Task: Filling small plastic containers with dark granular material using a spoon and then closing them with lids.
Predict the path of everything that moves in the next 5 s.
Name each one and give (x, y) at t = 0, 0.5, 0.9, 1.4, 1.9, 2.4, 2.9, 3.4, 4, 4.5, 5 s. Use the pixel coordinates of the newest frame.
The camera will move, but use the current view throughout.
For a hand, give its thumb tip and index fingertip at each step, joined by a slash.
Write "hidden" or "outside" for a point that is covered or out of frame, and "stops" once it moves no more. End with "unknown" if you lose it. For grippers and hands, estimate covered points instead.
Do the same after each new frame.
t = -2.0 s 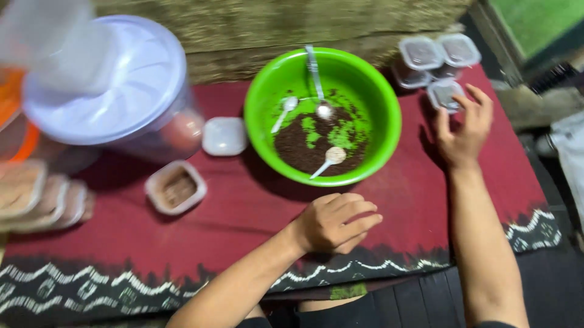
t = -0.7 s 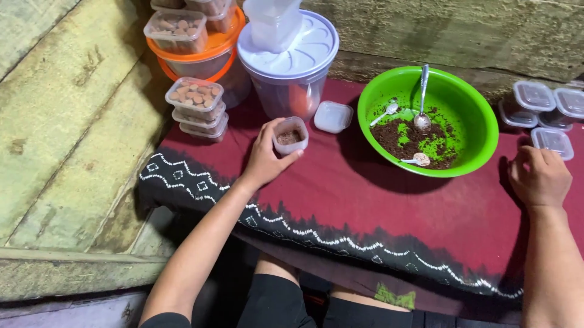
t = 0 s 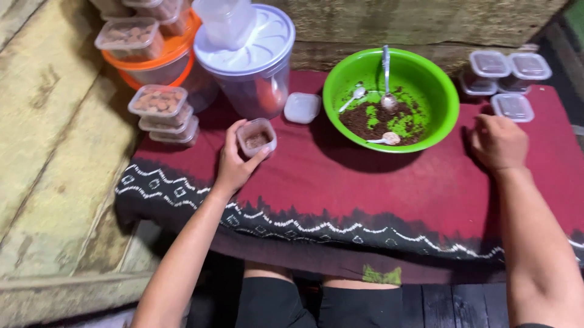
green plastic bowl: (391, 100) (393, 103) (386, 143) stops
long metal spoon: (387, 79) (387, 79) (387, 79) (387, 79) (343, 173) (416, 140) (434, 147) (383, 159) (397, 175) (420, 146) (416, 134)
small clear square container: (256, 137) (256, 139) (255, 139) (257, 140) (256, 140) (256, 138) (241, 140) (241, 142) (247, 144) (337, 145) (381, 144)
left hand: (266, 150)/(246, 122) (266, 152)/(241, 125) (267, 153)/(239, 124) (269, 154)/(241, 124) (268, 154)/(240, 124) (267, 151)/(241, 123) (259, 154)/(223, 126) (259, 156)/(222, 129) (263, 158)/(230, 130) (353, 164)/(325, 122) (398, 158)/(364, 124)
right hand: (471, 127)/(477, 120) (439, 122)/(442, 118) (441, 153)/(446, 138) (444, 144)/(450, 123) (340, 168)/(348, 168) (416, 128)/(414, 123) (470, 156)/(465, 156) (428, 170)/(392, 157) (415, 169)/(402, 173) (453, 140)/(438, 141) (487, 139)/(439, 133)

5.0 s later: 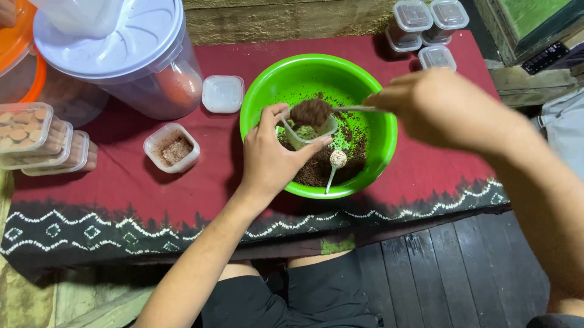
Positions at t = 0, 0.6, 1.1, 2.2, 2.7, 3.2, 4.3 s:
long metal spoon: (345, 108) (360, 102) (361, 139) (352, 92) stops
larger white plastic spoon: (334, 169) (334, 169) (334, 169) (346, 146) (341, 101) (342, 90) (254, 177)
small clear square container: (309, 127) (283, 149) (261, 156) (262, 141) (269, 97) (263, 101) (223, 182)
left hand: (329, 141)/(287, 107) (301, 177)/(262, 132) (280, 176)/(237, 140) (283, 161)/(234, 127) (291, 118)/(246, 82) (283, 122)/(238, 87) (188, 212)/(180, 215)
right hand: (413, 107)/(366, 106) (418, 115)/(393, 108) (378, 139)/(385, 123) (350, 149)/(349, 151) (345, 107)/(343, 106) (344, 93)/(343, 91) (253, 183)/(260, 177)

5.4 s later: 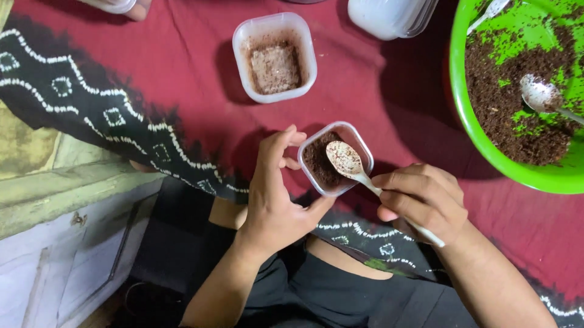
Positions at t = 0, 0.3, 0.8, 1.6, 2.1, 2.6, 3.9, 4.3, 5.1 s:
larger white plastic spoon: (370, 183) (355, 180) (350, 181) (369, 171) (348, 168) (342, 192) (352, 181) (356, 189) (346, 183)
small clear square container: (335, 159) (338, 155) (340, 152) (338, 160) (337, 161) (337, 163) (336, 167) stops
left hand: (341, 187)/(294, 130) (337, 184)/(298, 131) (333, 181)/(307, 133) (339, 178)/(305, 151) (350, 180)/(308, 149) (345, 183)/(303, 153) (351, 187)/(304, 141) stops
right hand: (380, 214)/(385, 195) (361, 205)/(366, 195) (354, 206)/(361, 197) (384, 200)/(385, 195) (370, 220)/(347, 199) (356, 229)/(352, 223) (362, 219)/(355, 214) (374, 232)/(361, 219) (354, 216)/(352, 215)

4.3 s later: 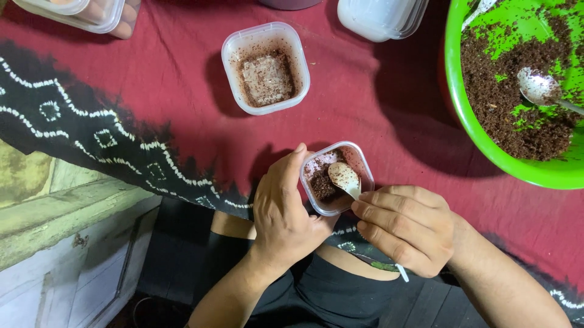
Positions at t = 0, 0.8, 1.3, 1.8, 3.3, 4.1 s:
larger white plastic spoon: (357, 196) (346, 190) (354, 198) (342, 197) (345, 200) (348, 194)
left hand: (345, 188)/(298, 152) (338, 187)/(300, 155) (353, 195)/(300, 154) (308, 186)/(299, 156) (339, 193)/(299, 155) (319, 187)/(300, 154)
right hand: (378, 240)/(363, 227) (356, 225)/(355, 223) (376, 233)/(370, 230) (346, 240)/(340, 233) (341, 229)/(342, 237) (342, 216)/(346, 228)

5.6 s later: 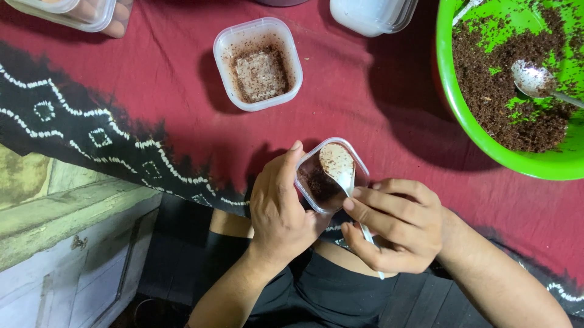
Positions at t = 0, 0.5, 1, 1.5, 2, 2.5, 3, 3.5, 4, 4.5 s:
larger white plastic spoon: (349, 191) (343, 188) (348, 191) (344, 184) (352, 188) (358, 206) (377, 220) (389, 228) (380, 218) (375, 209)
left hand: (334, 188)/(294, 149) (342, 195)/(294, 149) (341, 190)/(293, 149) (345, 184)/(294, 149) (342, 185)/(293, 150) (322, 191)/(298, 146) (325, 206)/(297, 128) (327, 213)/(339, 153) (324, 210)/(335, 149) (327, 205)/(329, 144)
right hand: (344, 220)/(353, 223) (337, 211)/(344, 223) (345, 220)/(349, 230) (343, 211)/(348, 219) (352, 216)/(359, 206) (376, 234)/(348, 225) (390, 249)/(361, 236) (416, 252)/(371, 243) (431, 266)/(360, 235) (396, 246)/(364, 239)

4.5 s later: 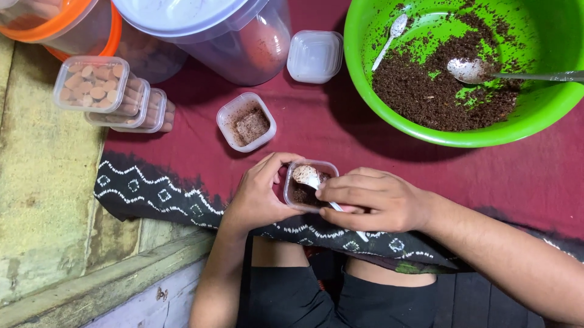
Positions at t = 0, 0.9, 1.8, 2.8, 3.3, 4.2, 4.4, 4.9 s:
larger white plastic spoon: (322, 192) (327, 193) (339, 203) (344, 208) (341, 205) (329, 210) (330, 209) (326, 197)
left hand: (314, 207)/(302, 160) (318, 205)/(292, 166) (325, 213)/(294, 171) (319, 208)/(291, 169) (325, 211)/(293, 170) (320, 196)/(291, 169) stops
right hand: (337, 213)/(325, 218) (339, 210)/(324, 214) (357, 222)/(337, 220) (366, 234)/(335, 220) (369, 235)/(335, 216) (338, 240)/(328, 235) (335, 237)/(329, 233) (332, 225)/(327, 227)

